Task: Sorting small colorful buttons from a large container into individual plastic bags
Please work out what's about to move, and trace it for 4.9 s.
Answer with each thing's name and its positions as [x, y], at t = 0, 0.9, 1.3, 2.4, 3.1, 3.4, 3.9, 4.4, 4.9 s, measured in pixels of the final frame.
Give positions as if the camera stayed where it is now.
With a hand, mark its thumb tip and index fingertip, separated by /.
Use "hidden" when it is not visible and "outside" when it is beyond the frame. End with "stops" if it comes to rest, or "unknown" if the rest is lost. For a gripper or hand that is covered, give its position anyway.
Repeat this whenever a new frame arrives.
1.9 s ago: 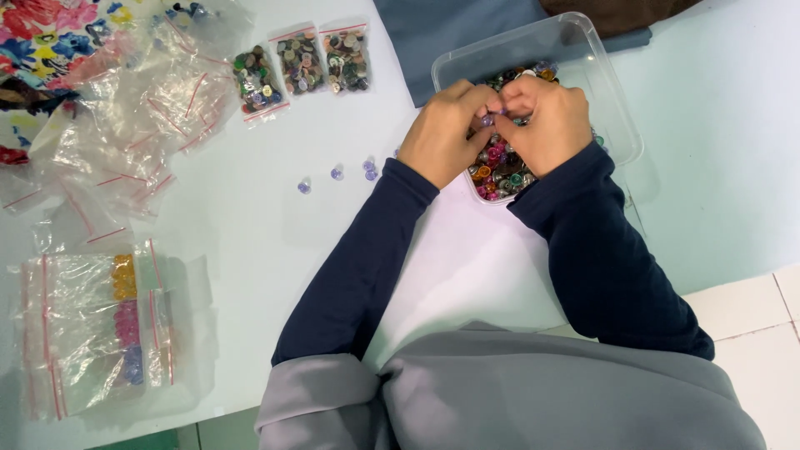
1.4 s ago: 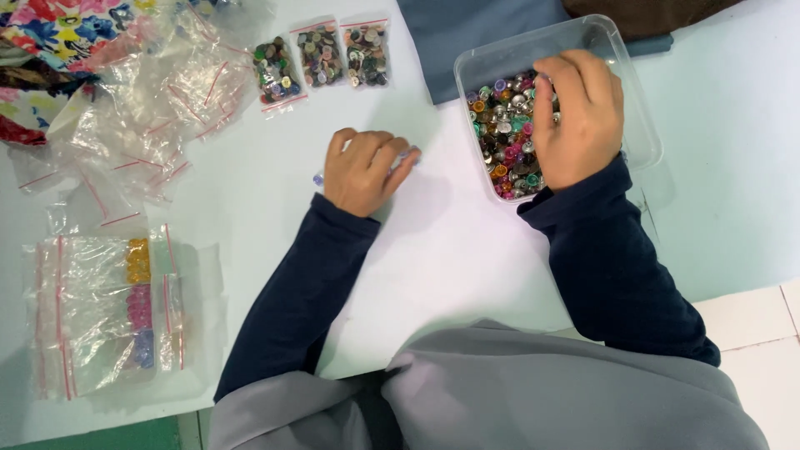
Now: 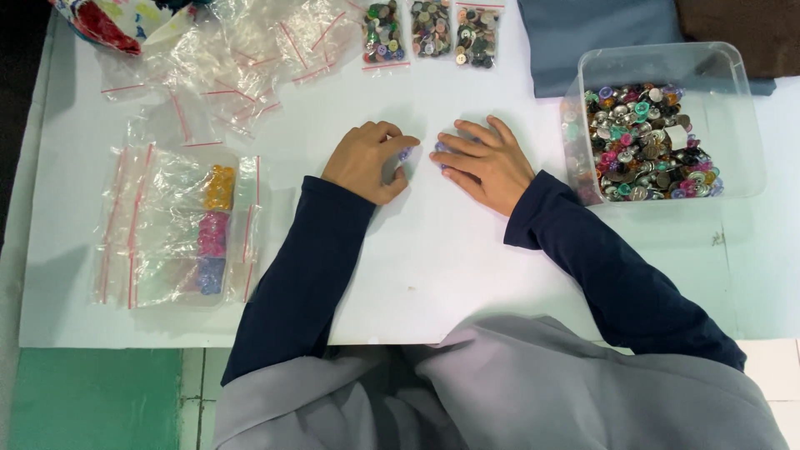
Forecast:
left hand: [403, 171]/[415, 144] [403, 166]/[416, 142] [404, 166]/[415, 143] [414, 164]/[420, 141] [414, 163]/[420, 140] [414, 164]/[419, 140] [433, 158]/[420, 121] [610, 186]/[624, 148] [587, 141]/[590, 142]
right hand: [443, 172]/[436, 159] [452, 166]/[439, 150] [453, 165]/[439, 147] [450, 165]/[436, 137] [450, 158]/[442, 139] [450, 158]/[441, 141] [484, 154]/[477, 132] [599, 185]/[619, 129] [594, 163]/[603, 135]

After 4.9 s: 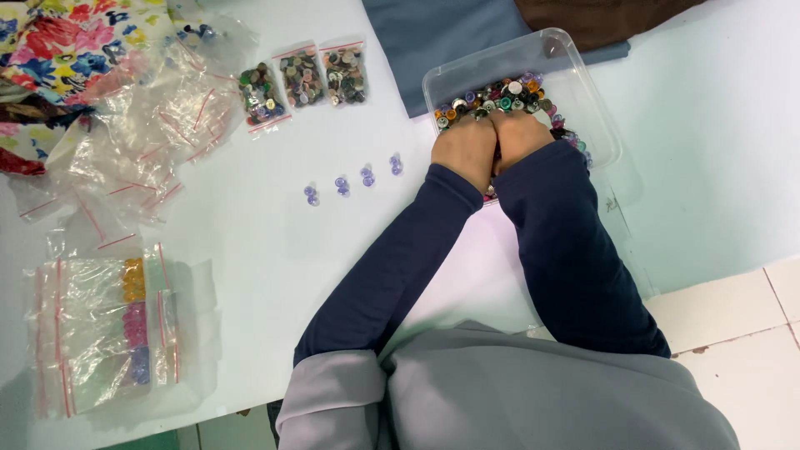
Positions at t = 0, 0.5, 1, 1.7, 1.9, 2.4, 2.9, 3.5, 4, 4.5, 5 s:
purple button: hidden [498, 94] [502, 80] hidden hidden hidden hidden [438, 128] [305, 197] [289, 215] hidden
purple button: hidden hidden hidden hidden hidden hidden hidden [483, 100] [330, 210] [303, 217] [280, 223]
left hand: [478, 140]/[480, 140] [477, 105]/[489, 96] [466, 97]/[486, 86] [488, 98]/[485, 64] [495, 103]/[505, 95] [477, 93]/[493, 105] [483, 97]/[480, 128] [440, 138]/[436, 122] [303, 196]/[299, 190] [287, 223]/[278, 205] [256, 202]/[240, 176]
right hand: [495, 156]/[495, 129] [491, 101]/[506, 95] [495, 86]/[494, 75] [492, 85]/[500, 123] [493, 88]/[505, 139] [497, 142]/[502, 137] [490, 151]/[497, 135] [494, 107]/[485, 98] [347, 208]/[340, 206] [281, 215]/[278, 212] [277, 220]/[254, 207]

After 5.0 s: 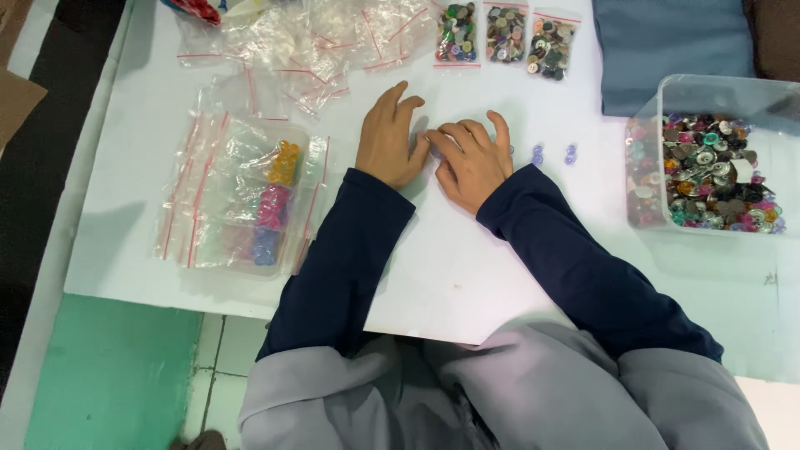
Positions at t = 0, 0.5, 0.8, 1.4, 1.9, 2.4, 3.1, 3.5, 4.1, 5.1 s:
small clear zip bag: hidden hidden [376, 123] [398, 121] [444, 149] [466, 140] [490, 144] [500, 142] [504, 139] [465, 191]
purple button: [467, 159] [439, 157] [446, 163] [453, 158] stops
left hand: [421, 132]/[420, 100] [416, 126]/[374, 94] [437, 154]/[415, 123] [411, 143]/[413, 133] [444, 121]/[427, 108] [447, 127]/[436, 94] [457, 135]/[449, 119] [460, 139]/[459, 133] [466, 165]/[465, 147] [472, 148]/[503, 180]
right hand: [442, 156]/[429, 135] [444, 166]/[433, 146] [446, 169]/[437, 148] [447, 168]/[442, 145] [433, 189]/[456, 139] [505, 144]/[498, 134] [525, 141]/[544, 119] [542, 138]/[556, 130] [553, 127]/[562, 124] [499, 162]/[503, 150]

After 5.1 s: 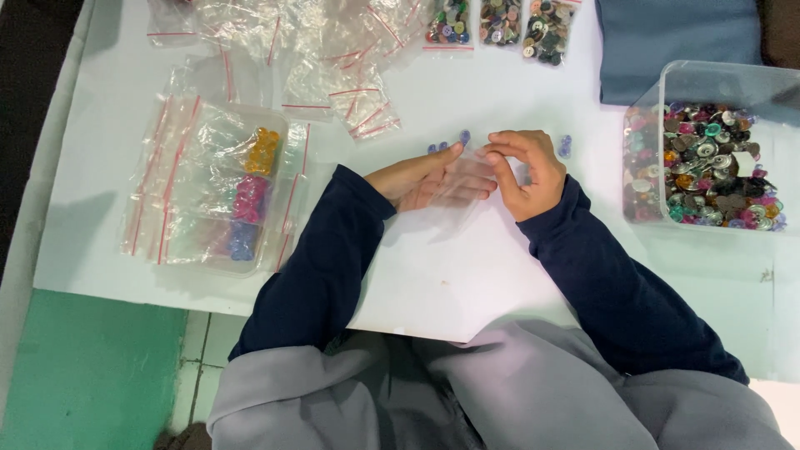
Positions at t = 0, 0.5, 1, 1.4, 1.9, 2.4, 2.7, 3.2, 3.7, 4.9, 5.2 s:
small clear zip bag: [452, 185] [453, 182] [421, 144] [404, 130] [419, 143] [441, 179] [430, 153] [415, 137] [419, 144] [439, 178] [437, 160]
purple button: [464, 144] [464, 144] [464, 144] [464, 144] [464, 144] [464, 144] [461, 149] [457, 158] [454, 165] hidden hidden
left hand: [460, 140]/[493, 173] [457, 141]/[489, 171] [412, 96]/[456, 114] [383, 82]/[437, 91] [403, 94]/[451, 109] [462, 150]/[476, 167] [425, 106]/[462, 130] [396, 90]/[443, 108] [404, 97]/[449, 113] [449, 138]/[478, 161] [429, 115]/[467, 134]
right hand: [488, 155]/[493, 142] [497, 156]/[494, 139] [497, 148]/[490, 126] [449, 181]/[426, 155] [467, 158]/[462, 154] [480, 159]/[476, 152] [491, 151]/[477, 122] [469, 162]/[457, 163] [459, 167]/[449, 153] [511, 149]/[487, 139] [500, 157]/[487, 147]

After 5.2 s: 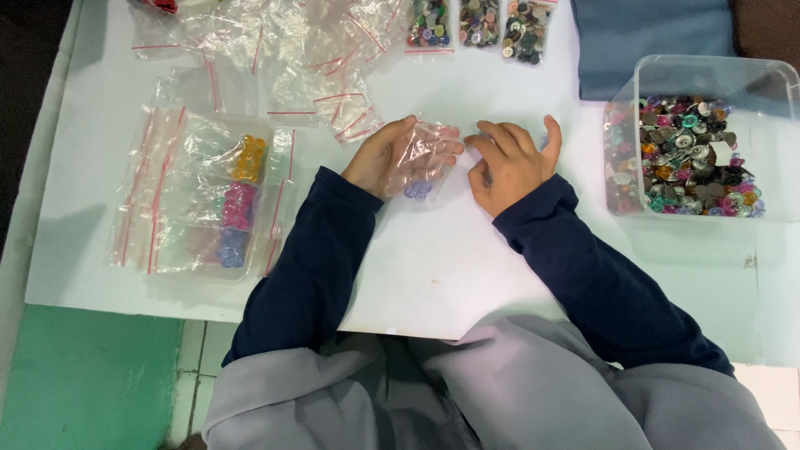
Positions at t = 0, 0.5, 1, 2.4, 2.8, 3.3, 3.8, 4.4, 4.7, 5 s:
small clear zip bag: [422, 160] [426, 168] [444, 190] [447, 194] [437, 169] [448, 188] [448, 196] [455, 161] [472, 150] [481, 137]
pair of purple buttons: [514, 141] [514, 141] [514, 141] [471, 165] hidden hidden hidden hidden hidden hidden
pair of purple buttons: [547, 141] [547, 141] [547, 141] [547, 141] [527, 142] [503, 143] [467, 164] hidden hidden hidden
left hand: [412, 116]/[451, 133] [421, 125]/[461, 148] [447, 151]/[477, 171] [451, 155]/[483, 177] [428, 125]/[467, 141] [446, 148]/[481, 171] [460, 152]/[483, 181] [431, 141]/[476, 130] [413, 124]/[470, 116] [461, 164]/[465, 151]
right hand: [485, 155]/[471, 146] [487, 151]/[489, 138] [486, 165]/[478, 152] [481, 175]/[478, 159] [527, 147]/[541, 113] [503, 146]/[506, 135] [478, 172]/[473, 161] [466, 183]/[473, 161] [479, 166]/[486, 155] [492, 156]/[492, 142]

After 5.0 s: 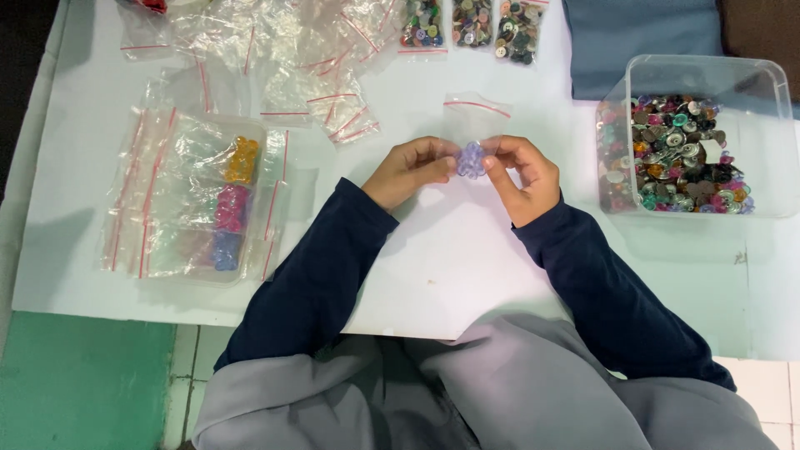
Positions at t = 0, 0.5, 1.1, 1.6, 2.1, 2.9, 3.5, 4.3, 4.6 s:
small clear zip bag: [474, 138] [464, 144] [466, 137] [468, 142] [474, 147] [493, 150] [490, 159] [470, 148] [463, 145]
left hand: [454, 164]/[458, 152] [456, 168]/[460, 153] [467, 183]/[460, 168] [451, 189]/[449, 191] [463, 190]/[453, 192] [462, 174]/[461, 168] [458, 178]/[456, 174] [471, 194]/[467, 169] [465, 191]/[462, 171]
right hand: [485, 156]/[484, 143] [469, 167]/[470, 157] [477, 168]/[477, 164] [460, 185]/[464, 179] [465, 183]/[470, 177] [478, 176]/[479, 163] [477, 175]/[473, 160] [473, 174]/[469, 163] [474, 175]/[474, 159]

